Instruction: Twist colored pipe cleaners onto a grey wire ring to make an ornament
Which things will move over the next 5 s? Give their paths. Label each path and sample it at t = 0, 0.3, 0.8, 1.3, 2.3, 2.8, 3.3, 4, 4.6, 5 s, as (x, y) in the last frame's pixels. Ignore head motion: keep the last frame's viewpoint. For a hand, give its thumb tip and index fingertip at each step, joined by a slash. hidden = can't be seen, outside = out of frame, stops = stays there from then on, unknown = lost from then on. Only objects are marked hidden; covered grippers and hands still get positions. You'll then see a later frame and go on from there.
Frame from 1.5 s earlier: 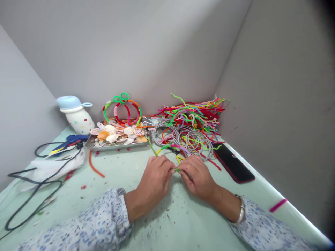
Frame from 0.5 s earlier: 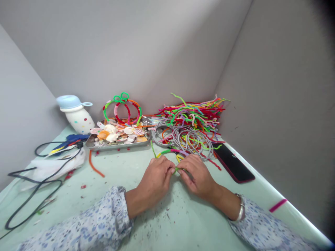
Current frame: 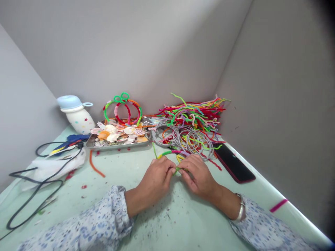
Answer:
light green pipe cleaner: (158, 158) (157, 156) (171, 162) (168, 176) (154, 188) (156, 161) (158, 159) (164, 156) stops
left hand: (173, 168)/(177, 173) (174, 168)/(176, 167) (169, 156)/(165, 156) (171, 173)/(181, 167) (176, 168)/(176, 169) (178, 171)/(176, 170) (177, 170)/(176, 169) (176, 168)/(172, 172) (175, 167)/(171, 174) (174, 167)/(171, 175)
right hand: (182, 171)/(177, 170) (182, 170)/(178, 168) (193, 162)/(188, 159) (192, 162)/(188, 159) (183, 170)/(179, 169) (182, 170)/(177, 169) (182, 170)/(178, 170) (182, 170)/(177, 170) (182, 172)/(177, 172) (181, 173)/(176, 173)

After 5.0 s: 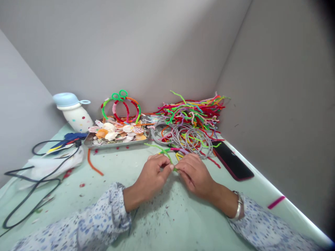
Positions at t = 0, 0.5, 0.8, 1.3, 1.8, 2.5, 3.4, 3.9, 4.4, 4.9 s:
light green pipe cleaner: (165, 152) (165, 153) (166, 153) (171, 151) (172, 151) (171, 149) (167, 150) (164, 150) (159, 152) (159, 153)
left hand: (173, 164)/(170, 173) (174, 163)/(172, 170) (173, 165)/(171, 172) (173, 166)/(176, 165) (175, 165)/(178, 165) (171, 167)/(179, 166) (173, 167)/(178, 166) (173, 168)/(177, 166) (172, 166)/(174, 169) (174, 166)/(174, 170)

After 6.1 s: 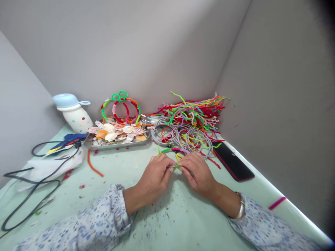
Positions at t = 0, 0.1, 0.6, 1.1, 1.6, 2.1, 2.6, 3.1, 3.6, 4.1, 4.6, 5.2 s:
light green pipe cleaner: (160, 154) (160, 154) (167, 167) (172, 162) (169, 182) (154, 186) (152, 185) (154, 169) (157, 161) (161, 156) (162, 156) (165, 156)
left hand: (173, 167)/(176, 170) (171, 168)/(176, 170) (170, 166)/(172, 158) (179, 175)/(179, 169) (175, 177)/(188, 173) (174, 166)/(176, 164) (174, 165)/(174, 165) (174, 168)/(175, 169) (176, 171)/(173, 175) (174, 169)/(172, 171) (172, 166)/(171, 171) (171, 164)/(169, 171)
right hand: (181, 168)/(177, 167) (181, 168)/(177, 167) (183, 167)/(179, 166) (190, 162)/(187, 162) (189, 162)/(185, 161) (181, 166)/(178, 167) (180, 167)/(177, 168) (180, 169)/(177, 170) (180, 171)/(176, 172) (181, 170)/(177, 171) (181, 169)/(178, 162) (178, 171)/(175, 165)

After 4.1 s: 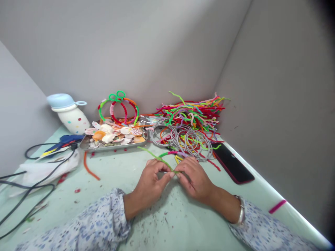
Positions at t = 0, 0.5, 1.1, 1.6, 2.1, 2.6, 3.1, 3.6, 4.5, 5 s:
light green pipe cleaner: (160, 159) (161, 159) (163, 159) (161, 159) (163, 159) (164, 159) (167, 155) (168, 155) (160, 157) (159, 156)
left hand: (173, 173)/(171, 174) (171, 170)/(170, 175) (170, 168)/(168, 175) (171, 170)/(171, 176) (171, 170)/(169, 177) (171, 170)/(169, 175) (170, 170)/(174, 171) (170, 171)/(178, 167) (169, 169)/(174, 171) (170, 170)/(174, 173)
right hand: (180, 174)/(176, 175) (181, 173)/(177, 165) (177, 174)/(174, 169) (176, 174)/(174, 172) (176, 175)/(173, 174) (176, 174)/(174, 174) (179, 171)/(176, 170) (179, 171)/(177, 170) (178, 172)/(175, 171) (179, 173)/(175, 172)

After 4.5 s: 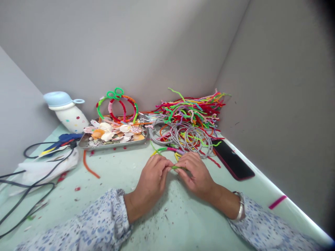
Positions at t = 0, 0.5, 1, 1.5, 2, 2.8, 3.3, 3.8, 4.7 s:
grey wire ring with colored wrapping: (171, 158) (171, 158) (171, 158) (171, 159) (172, 158) (174, 154) (177, 152) (175, 157) (172, 160)
light green pipe cleaner: (159, 154) (158, 154) (159, 155) (159, 155) (159, 155) (177, 165) (179, 177) (174, 176) (171, 188)
left hand: (169, 167)/(174, 168) (170, 167)/(174, 171) (172, 168)/(174, 172) (172, 168)/(174, 174) (171, 169)/(175, 169) (175, 177)/(180, 165) (172, 180)/(180, 173) (165, 166)/(172, 164) (174, 170)/(174, 170)
right hand: (178, 169)/(175, 168) (179, 170)/(175, 169) (179, 170)/(176, 170) (180, 171)/(176, 171) (180, 171)/(176, 170) (188, 162)/(184, 160) (193, 159)/(189, 156) (187, 166)/(183, 166) (181, 170)/(177, 169)

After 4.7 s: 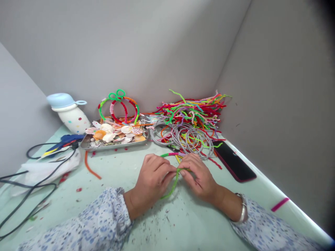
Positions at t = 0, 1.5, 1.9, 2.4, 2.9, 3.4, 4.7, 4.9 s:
light green pipe cleaner: (172, 189) (156, 162) (156, 160) (160, 156) (159, 156) (165, 156) (170, 156) (170, 156)

